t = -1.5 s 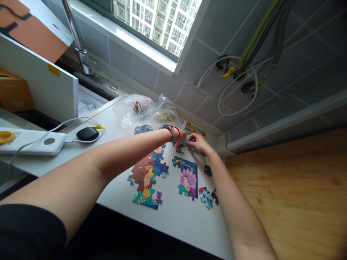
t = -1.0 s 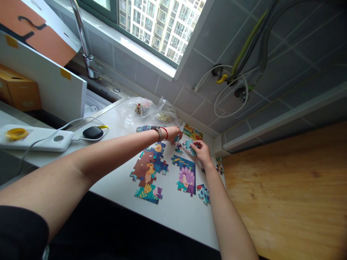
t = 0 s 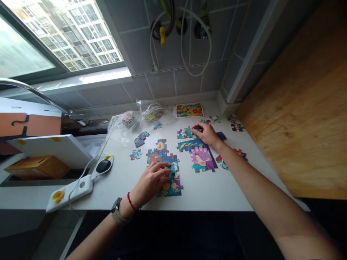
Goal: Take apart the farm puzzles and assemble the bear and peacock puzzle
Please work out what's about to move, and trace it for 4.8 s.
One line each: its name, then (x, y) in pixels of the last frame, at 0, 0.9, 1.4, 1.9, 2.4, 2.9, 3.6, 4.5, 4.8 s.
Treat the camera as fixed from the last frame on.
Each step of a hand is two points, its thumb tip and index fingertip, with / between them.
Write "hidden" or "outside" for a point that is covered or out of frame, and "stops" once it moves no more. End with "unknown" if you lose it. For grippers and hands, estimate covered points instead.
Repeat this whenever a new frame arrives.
teal crocodile puzzle piece: (189, 132) (190, 130) (187, 175) (187, 170) (184, 173) stops
left hand: (169, 177)/(173, 173) (170, 183)/(174, 177) (170, 188)/(177, 178) (169, 188)/(174, 178) (163, 203)/(167, 181) (173, 208)/(175, 180) (180, 203)/(183, 179) (178, 200)/(181, 179) (152, 179)/(159, 168)
right hand: (191, 130)/(192, 130) (191, 128)/(193, 127) (186, 169)/(188, 168) (186, 167)/(187, 166) (183, 173)/(183, 167) (199, 171)/(192, 170) (194, 137)/(192, 132) (184, 137)/(183, 130) (182, 135)/(184, 130)

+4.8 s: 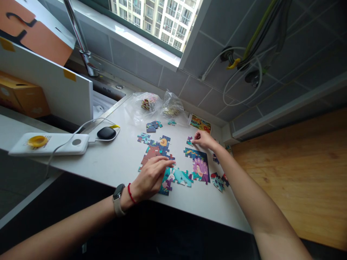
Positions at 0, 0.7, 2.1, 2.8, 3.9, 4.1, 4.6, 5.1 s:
purple and white puzzle piece: (191, 141) (177, 189) (169, 187) (176, 191) stops
peacock puzzle section: (199, 164) (199, 164) (199, 164) (199, 163) (198, 163) (198, 162) (195, 155) (188, 154)
left hand: (165, 171)/(175, 164) (161, 170)/(172, 164) (151, 155)/(153, 144) (174, 188)/(178, 179) (174, 198)/(182, 179) (174, 198)/(182, 179) (174, 199)/(180, 179) (178, 186)/(178, 163)
right hand: (190, 143)/(195, 139) (180, 187)/(180, 183) (173, 191)/(173, 184) (197, 168)/(192, 158) (198, 178)/(196, 162) (197, 175)/(195, 160) (193, 167)/(191, 154) (187, 163)/(183, 153)

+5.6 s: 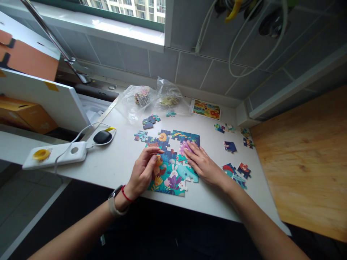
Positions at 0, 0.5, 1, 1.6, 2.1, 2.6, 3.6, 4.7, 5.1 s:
left hand: (156, 155)/(159, 151) (152, 154)/(161, 151) (158, 130)/(168, 126) (165, 138)/(169, 131) (165, 139)/(168, 132) (166, 140)/(167, 134) (166, 140)/(168, 136) stops
right hand: (188, 160)/(181, 150) (188, 142)/(188, 133) (185, 145)/(187, 133) (179, 140)/(180, 133) (179, 140)/(178, 133) (178, 140)/(176, 132) (185, 145)/(182, 131) (189, 163)/(181, 152) (187, 163)/(181, 153)

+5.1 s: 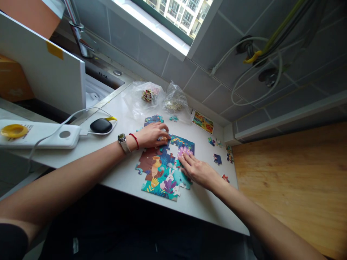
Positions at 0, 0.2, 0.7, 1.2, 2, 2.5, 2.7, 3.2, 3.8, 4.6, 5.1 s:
peacock puzzle section: (185, 152) (185, 152) (185, 151) (185, 151) (185, 151) (186, 153) (186, 153) (187, 153) (189, 154) (193, 157) (193, 157)
left hand: (168, 142)/(170, 140) (168, 142)/(170, 140) (168, 142)/(170, 140) (168, 142)/(170, 139) (168, 142)/(171, 139) (169, 144)/(172, 140) (169, 144)/(172, 139) (170, 144)/(172, 140) (171, 147)/(174, 142) (174, 150)/(178, 145) (176, 146)/(178, 141)
right hand: (183, 168)/(178, 158) (183, 168)/(178, 159) (184, 169)/(178, 160) (186, 170)/(179, 162) (187, 169)/(181, 163) (191, 168)/(184, 162) (197, 167)/(190, 162) (192, 170)/(185, 160) (194, 172)/(186, 161) (196, 176)/(190, 164) (194, 175)/(189, 164)

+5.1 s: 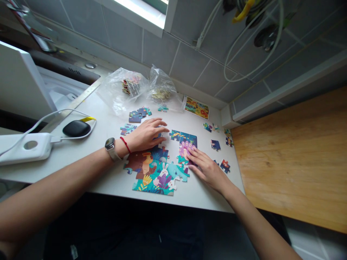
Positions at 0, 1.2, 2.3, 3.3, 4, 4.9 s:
left hand: (166, 138)/(169, 133) (179, 183)/(182, 178) (182, 179)/(186, 169) (153, 187)/(162, 168) (150, 181)/(157, 163) (124, 139)/(124, 124)
right hand: (190, 166)/(184, 154) (189, 163)/(183, 154) (188, 162)/(184, 161) (196, 157)/(187, 150) (194, 163)/(189, 156) (220, 183)/(223, 197)

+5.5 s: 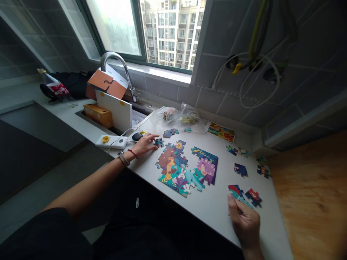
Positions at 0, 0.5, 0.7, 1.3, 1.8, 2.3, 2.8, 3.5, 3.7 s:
blue leaf-patterned puzzle piece: (159, 142) (159, 143) (162, 137) (162, 156) (195, 178) (199, 192) (199, 196) stops
left hand: (158, 146)/(160, 137) (157, 142)/(158, 144) (159, 138)/(161, 146) (156, 157)/(159, 165) (151, 159)/(157, 156) (148, 159)/(152, 157) stops
right hand: (228, 197)/(232, 216) (234, 192)/(233, 206) (228, 188)/(227, 203) (163, 154)/(166, 152) (197, 176)/(200, 173) (203, 189)/(202, 186) (204, 192)/(202, 189) (203, 193)/(203, 194) (203, 193)/(202, 190)

